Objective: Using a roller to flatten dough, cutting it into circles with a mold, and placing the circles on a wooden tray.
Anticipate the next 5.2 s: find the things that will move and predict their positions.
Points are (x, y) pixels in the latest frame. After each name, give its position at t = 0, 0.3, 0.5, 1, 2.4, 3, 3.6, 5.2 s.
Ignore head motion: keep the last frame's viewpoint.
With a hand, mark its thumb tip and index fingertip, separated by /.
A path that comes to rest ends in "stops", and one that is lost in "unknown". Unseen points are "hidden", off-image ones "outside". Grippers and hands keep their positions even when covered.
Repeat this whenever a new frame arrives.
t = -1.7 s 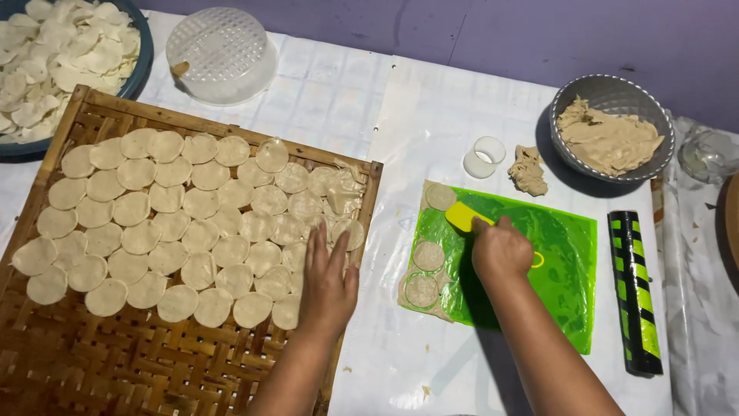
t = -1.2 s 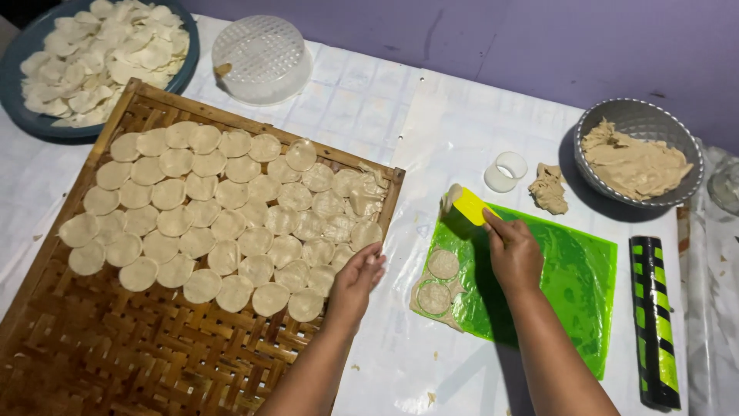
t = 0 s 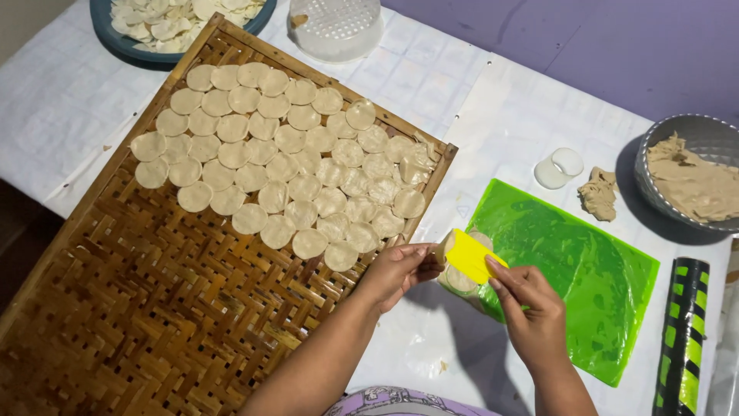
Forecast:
yellow plastic spatula: (485, 265) (513, 270) (513, 272) (492, 279) hidden (517, 257) (538, 279) (494, 298)
dough circle: (445, 246) (473, 247) (471, 249) (444, 254) (205, 41) (204, 53) stops
dough circle: (479, 242) (479, 242) (479, 242) (479, 242) (479, 242) (479, 242) (479, 242) (432, 277)
left hand: (423, 251)/(436, 248) (425, 286)/(432, 275) (433, 272)/(439, 251) (432, 253)/(437, 244) (183, 30)/(186, 29) (176, 20)/(163, 8) (414, 262)/(414, 231) (424, 272)/(425, 267)
right hand: (493, 285)/(489, 262) (520, 291)/(519, 268) (521, 294)/(520, 271) (510, 302)/(500, 278) unknown

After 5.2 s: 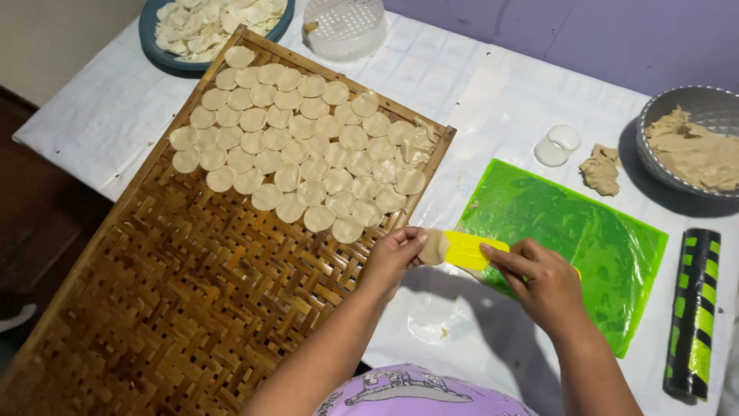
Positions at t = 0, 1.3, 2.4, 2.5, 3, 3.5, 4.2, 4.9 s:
yellow plastic spatula: (483, 253) (514, 272) (518, 271) (505, 256) (481, 232) (533, 292) (482, 305) (505, 319)
dough circle: (432, 246) (258, 48) (263, 63) stops
thin dough trimmings: (473, 292) (473, 292) (473, 292) (473, 292) (470, 287) (490, 292) (447, 294) (458, 304)
left hand: (421, 236)/(423, 232) (240, 40)/(249, 35) (422, 295)/(430, 271) (422, 290)/(430, 268) (423, 289)/(423, 261) (415, 288)/(419, 258) (453, 324)/(476, 312) (447, 310)/(457, 276)
right hand: (497, 267)/(486, 253) (518, 270)/(521, 275) (522, 283)/(519, 272) (511, 269)/(505, 259) (488, 234)/(480, 236) (550, 307)/(537, 299) (482, 317)/(478, 303) (505, 333)/(507, 307)

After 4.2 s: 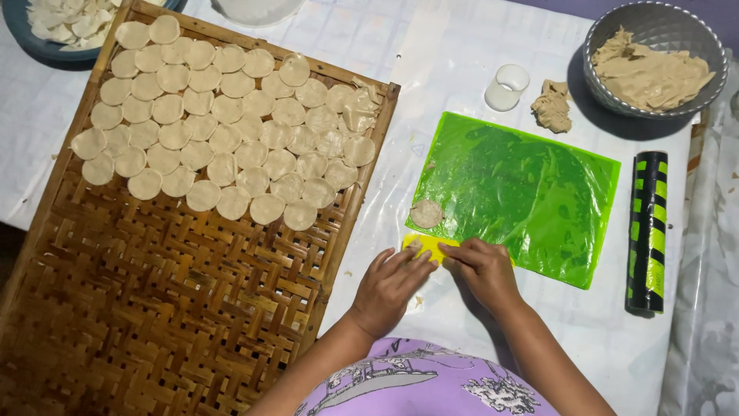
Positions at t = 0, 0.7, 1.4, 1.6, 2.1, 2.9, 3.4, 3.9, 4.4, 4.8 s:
yellow plastic spatula: (445, 251) (469, 260) (569, 118) (555, 124) (502, 212) (457, 225) (423, 263) (427, 256) (443, 255) (444, 253)
dough circle: (426, 214) (426, 214) (426, 214) (426, 214) (426, 214) (421, 214) (384, 260) (335, 242) (331, 225) (330, 224)
thin dough trimmings: (415, 246) (428, 253) (551, 100) (551, 92) hidden hidden hidden hidden hidden hidden
left hand: (418, 276)/(437, 260) (411, 263)/(415, 229) (387, 253)/(390, 226) (385, 255)/(387, 225) (385, 252)/(386, 225) (380, 252)/(378, 221) (376, 239)/(386, 241) (342, 242)/(344, 239) (313, 224)/(319, 213) (315, 225)/(313, 203)
right hand: (447, 263)/(441, 250) (470, 273)/(468, 248) (572, 148)/(571, 125) (555, 146)/(551, 131) (498, 230)/(501, 217) (458, 242)/(454, 228) (431, 278)/(420, 260) (432, 271)/(429, 249) (448, 273)/(447, 251) (449, 272)/(448, 250)

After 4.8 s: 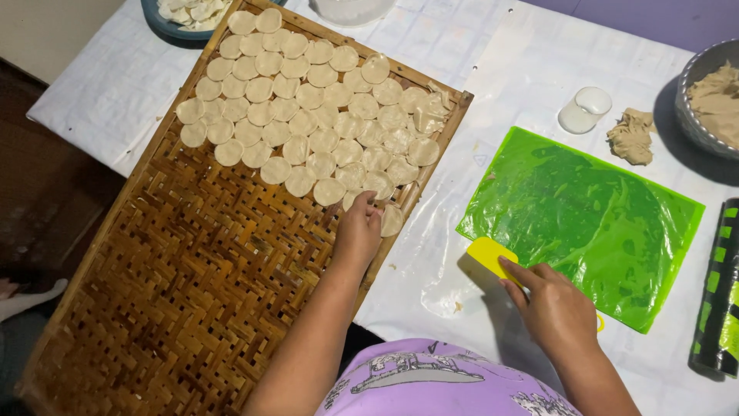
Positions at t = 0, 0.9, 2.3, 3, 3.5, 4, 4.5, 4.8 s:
yellow plastic spatula: (503, 265) (509, 268) (612, 205) (606, 223) (685, 336) (689, 349) stops
black and green striped roller: (723, 289) (723, 289) (723, 289) (723, 289) (723, 289) (710, 251) (592, 199) (590, 200)
lump of dough: (632, 136) (632, 136) (615, 190) (583, 198) (602, 198) (602, 198) (590, 211) (589, 210)
left hand: (376, 218)/(376, 197) (355, 215)/(349, 185) (454, 267)/(450, 237) (451, 266)/(446, 236) (453, 260)/(448, 232) (482, 212)/(485, 193) (573, 159)/(576, 142) (570, 163)/(572, 136)
right hand: (504, 286)/(506, 265) (509, 289)/(509, 269) (640, 250)/(621, 206) (606, 262)/(598, 227) (691, 350)/(709, 338) (718, 329)/outside (642, 187)/(655, 187) (643, 186)/(661, 186)

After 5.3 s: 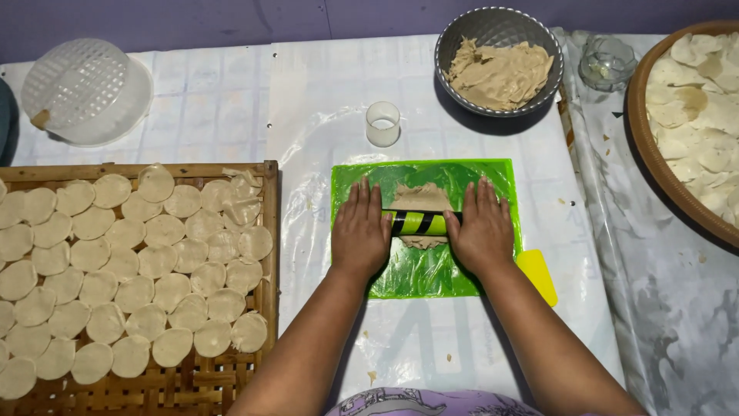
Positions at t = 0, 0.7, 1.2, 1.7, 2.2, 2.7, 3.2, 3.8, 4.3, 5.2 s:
black and green striped roller: (420, 223) (413, 193) (422, 208) (417, 232) (415, 272) (423, 288) (414, 236) (413, 217) (422, 247) (419, 316)
lump of dough: (421, 213) (418, 212) (422, 210) (418, 215) (414, 229) (419, 233) (412, 224) (414, 229) (415, 229) (420, 241)
left hand: (391, 216)/(376, 186) (369, 165)/(357, 135) (370, 163)/(353, 147) (374, 206)/(364, 177) (377, 279)/(368, 247) (368, 289)/(377, 267) (378, 215)/(365, 187) (371, 190)/(362, 158) (376, 210)/(357, 173) (374, 328)/(376, 299)
right hand: (445, 213)/(471, 186) (433, 151)/(448, 132) (455, 148)/(468, 135) (442, 188)/(449, 171) (442, 262)/(450, 229) (467, 297)/(463, 268) (441, 211)/(453, 186) (434, 180)/(446, 154) (450, 199)/(465, 176) (457, 334)/(457, 288)

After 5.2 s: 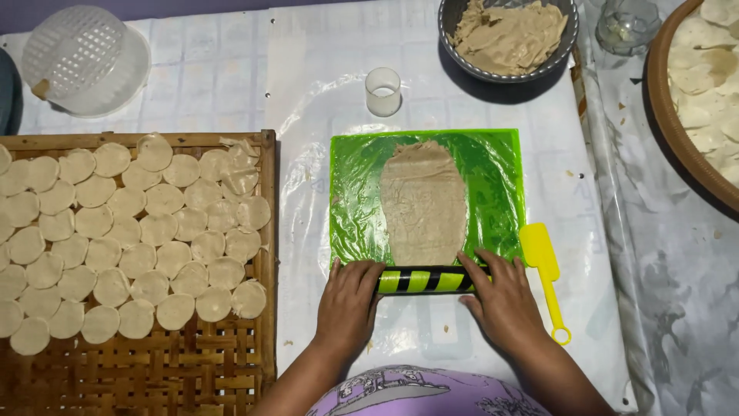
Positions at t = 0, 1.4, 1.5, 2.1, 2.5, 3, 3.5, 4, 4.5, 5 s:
black and green striped roller: (423, 280) (418, 178) (418, 172) (418, 123) (416, 133) (413, 129) (414, 108) (423, 188) (422, 227) (430, 250)
left hand: (379, 292)/(380, 263) (382, 200)/(373, 169) (385, 193)/(373, 160) (365, 99)/(351, 71) (375, 119)/(366, 105) (375, 112)/(361, 92) (363, 74)/(347, 52) (379, 130)/(358, 98) (383, 215)/(382, 185) (401, 231)/(391, 196)
right hand: (462, 298)/(463, 253) (438, 202)/(457, 164) (435, 193)/(458, 154) (433, 145)/(451, 109) (456, 148)/(455, 117) (437, 115)/(457, 105) (445, 124)/(446, 90) (456, 175)/(463, 157) (450, 218)/(467, 187) (456, 225)/(468, 202)

